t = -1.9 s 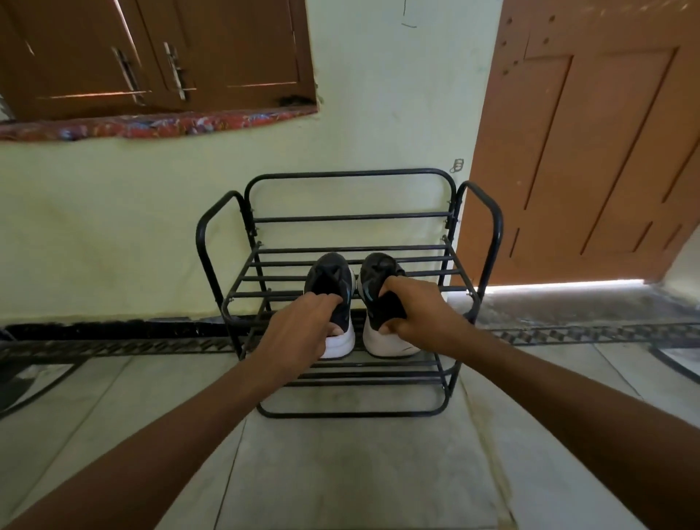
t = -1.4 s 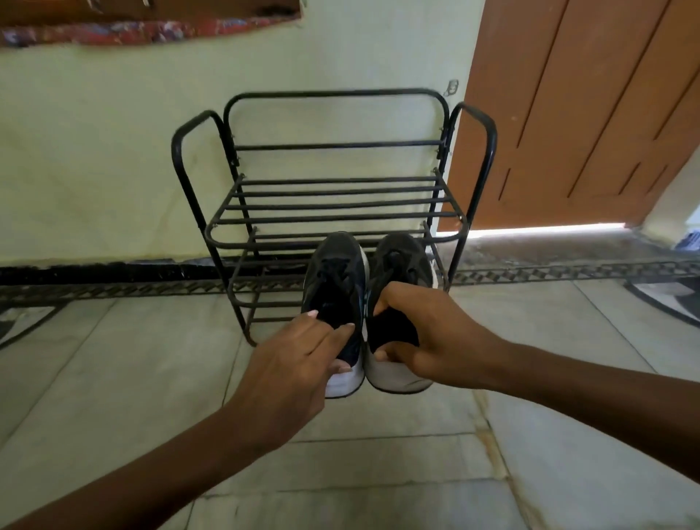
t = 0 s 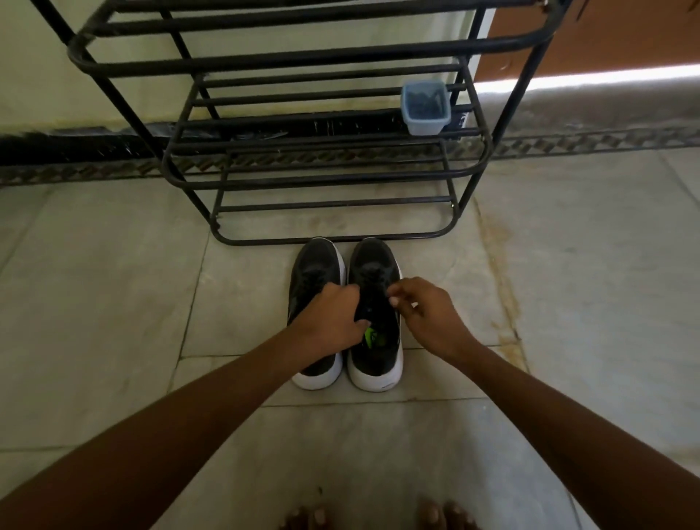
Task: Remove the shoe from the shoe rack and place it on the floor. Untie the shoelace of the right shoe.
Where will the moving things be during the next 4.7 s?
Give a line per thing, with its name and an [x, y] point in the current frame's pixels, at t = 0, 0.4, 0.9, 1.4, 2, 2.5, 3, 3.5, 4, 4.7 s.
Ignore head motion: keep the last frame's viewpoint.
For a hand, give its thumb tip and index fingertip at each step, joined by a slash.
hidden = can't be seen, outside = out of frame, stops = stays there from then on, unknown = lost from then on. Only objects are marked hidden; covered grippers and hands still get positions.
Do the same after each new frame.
black shoelace: [374, 288] [373, 290] [376, 297] [375, 295] [380, 288] [381, 296] [392, 298] [393, 297] [386, 296] [409, 295]
left hand: [369, 322]/[357, 309] [353, 313]/[350, 315] [354, 316]/[360, 309] [345, 314]/[331, 311] [378, 315]/[378, 273] [384, 331]/[372, 288] [385, 329]/[375, 277] stops
right hand: [398, 299]/[391, 293] [388, 297]/[383, 294] [393, 313]/[387, 301] [383, 313]/[390, 299] [392, 293]/[386, 294] [388, 298]/[383, 293] [407, 277]/[403, 284] [411, 270]/[408, 283] [392, 313]/[394, 306] [410, 245]/[416, 254]

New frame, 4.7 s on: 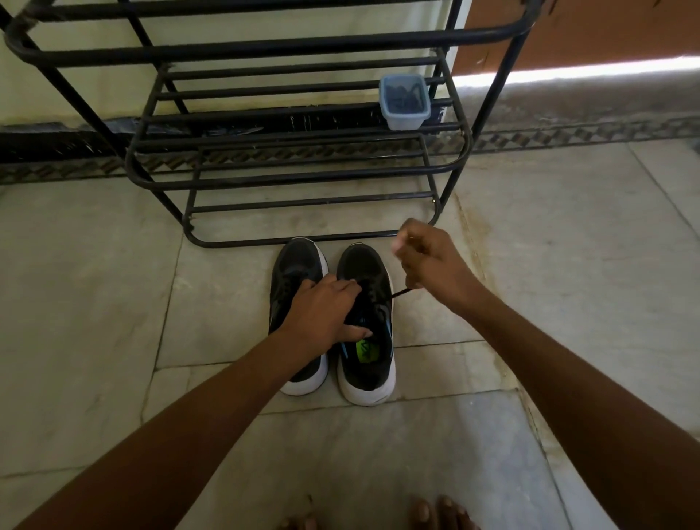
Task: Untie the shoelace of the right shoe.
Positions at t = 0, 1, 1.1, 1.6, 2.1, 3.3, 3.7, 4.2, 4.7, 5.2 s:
black shoelace: [394, 295] [395, 305] [395, 306] [395, 305] [395, 305] [374, 300] [371, 303] [383, 303] [374, 306] [398, 329]
left hand: [370, 328]/[360, 278] [353, 291]/[355, 294] [342, 283]/[347, 281] [366, 274]/[364, 280] [359, 284]/[357, 280] [360, 308]/[346, 289] [361, 329]/[354, 268] [364, 332]/[356, 278] stops
right hand: [394, 244]/[399, 253] [379, 340]/[383, 319] [381, 339]/[382, 321] [387, 337]/[386, 320] [386, 339]/[385, 317] [377, 288]/[372, 287] [370, 297]/[367, 296] [377, 286]/[373, 286] [376, 301]/[374, 293] [369, 301]/[380, 304]

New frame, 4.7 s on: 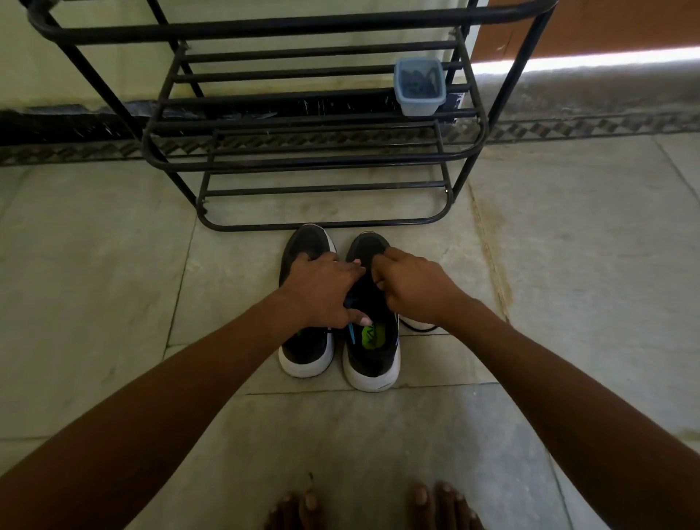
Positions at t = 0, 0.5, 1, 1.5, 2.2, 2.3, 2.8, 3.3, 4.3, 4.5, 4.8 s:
black shoelace: [381, 293] [403, 316] [404, 318] [401, 294] [401, 293] [401, 292] [404, 311] [406, 292] stops
left hand: [370, 320]/[366, 263] [370, 323]/[366, 266] [370, 322]/[365, 267] [369, 323]/[362, 271] [371, 323]/[364, 271] [371, 323]/[363, 272] [372, 323]/[363, 269] [377, 303]/[368, 266] [361, 281]/[371, 277] [372, 286]/[373, 284] [358, 252]/[364, 262]
right hand: [383, 289]/[381, 280] [376, 288]/[387, 291] [377, 283]/[383, 284] [396, 242]/[394, 255] [394, 243]/[395, 250] [405, 228]/[402, 239] [392, 290]/[395, 288] [412, 272]/[410, 261] [386, 315]/[387, 295] stops

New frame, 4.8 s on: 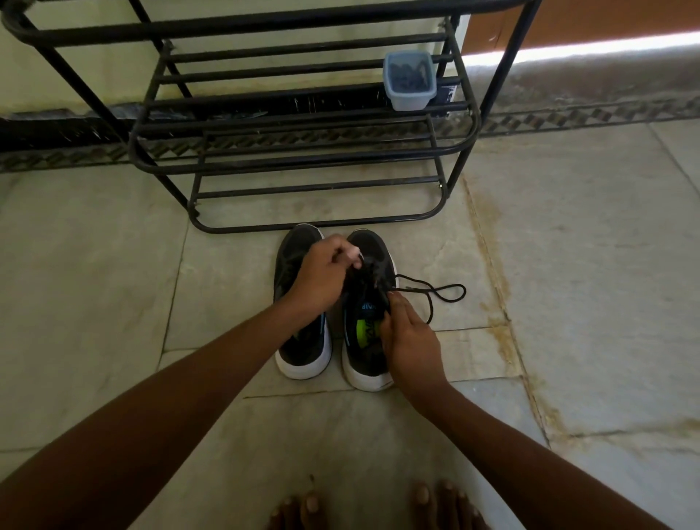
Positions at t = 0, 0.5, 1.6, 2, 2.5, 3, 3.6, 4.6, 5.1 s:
black shoelace: [405, 286] [400, 282] [401, 278] [386, 280] [371, 281] [372, 275] [419, 291] [400, 275] [397, 274]
left hand: [353, 251]/[359, 260] [354, 237]/[360, 246] [372, 244]/[365, 260] [356, 312]/[342, 321] [365, 316]/[352, 258] [368, 320]/[348, 273] [367, 320]/[348, 275] [369, 320]/[351, 272] [370, 320]/[353, 271]
right hand: [386, 314]/[388, 292] [384, 314]/[387, 293] [385, 314]/[390, 292] [400, 287]/[394, 282] [377, 272]/[368, 272] [379, 263]/[375, 265] [376, 276]/[377, 267] [385, 243]/[384, 256] [392, 214]/[388, 235]

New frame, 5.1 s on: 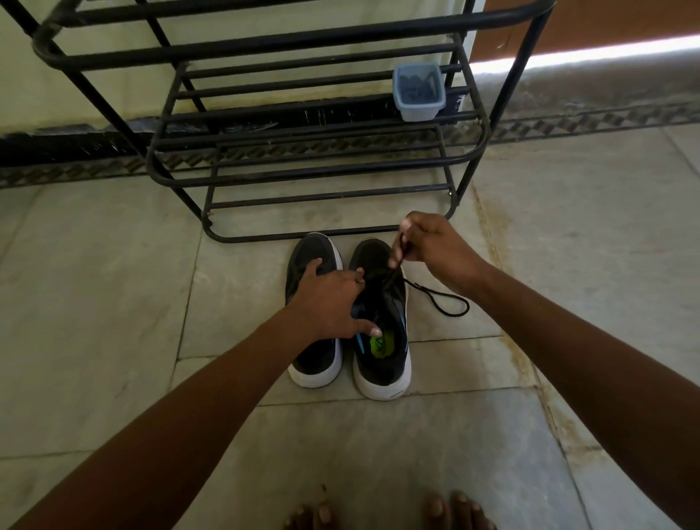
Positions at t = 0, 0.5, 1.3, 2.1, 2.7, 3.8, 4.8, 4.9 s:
black shoelace: [408, 283] [390, 282] [389, 287] [402, 285] [419, 287] [406, 283] stops
left hand: [381, 329]/[363, 280] [381, 330]/[362, 282] [382, 328]/[363, 283] [371, 288]/[377, 280] [382, 279]/[380, 277] [374, 287]/[372, 281] [354, 281]/[351, 273] [346, 288]/[352, 274]
right hand: [402, 224]/[399, 245] [390, 270]/[390, 272] [383, 283]/[392, 287] [403, 300]/[405, 304] [394, 326]/[395, 306] [397, 322]/[398, 306] stops

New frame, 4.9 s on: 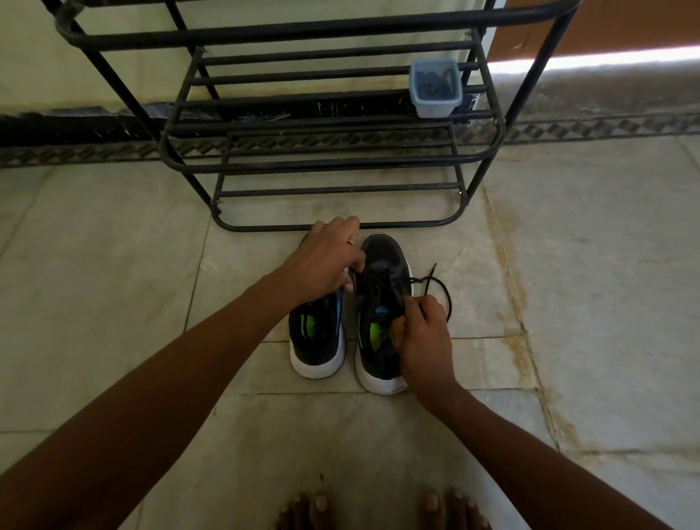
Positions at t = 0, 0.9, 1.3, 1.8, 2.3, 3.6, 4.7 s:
black shoelace: [410, 281] [401, 279] [409, 280] [412, 280] [410, 280] [384, 275] [366, 259]
left hand: [352, 281]/[358, 268] [339, 200]/[350, 228] [382, 275]/[376, 272] [386, 303]/[368, 313] [379, 271]/[372, 273] [381, 237]/[379, 248] [345, 212]/[355, 219]

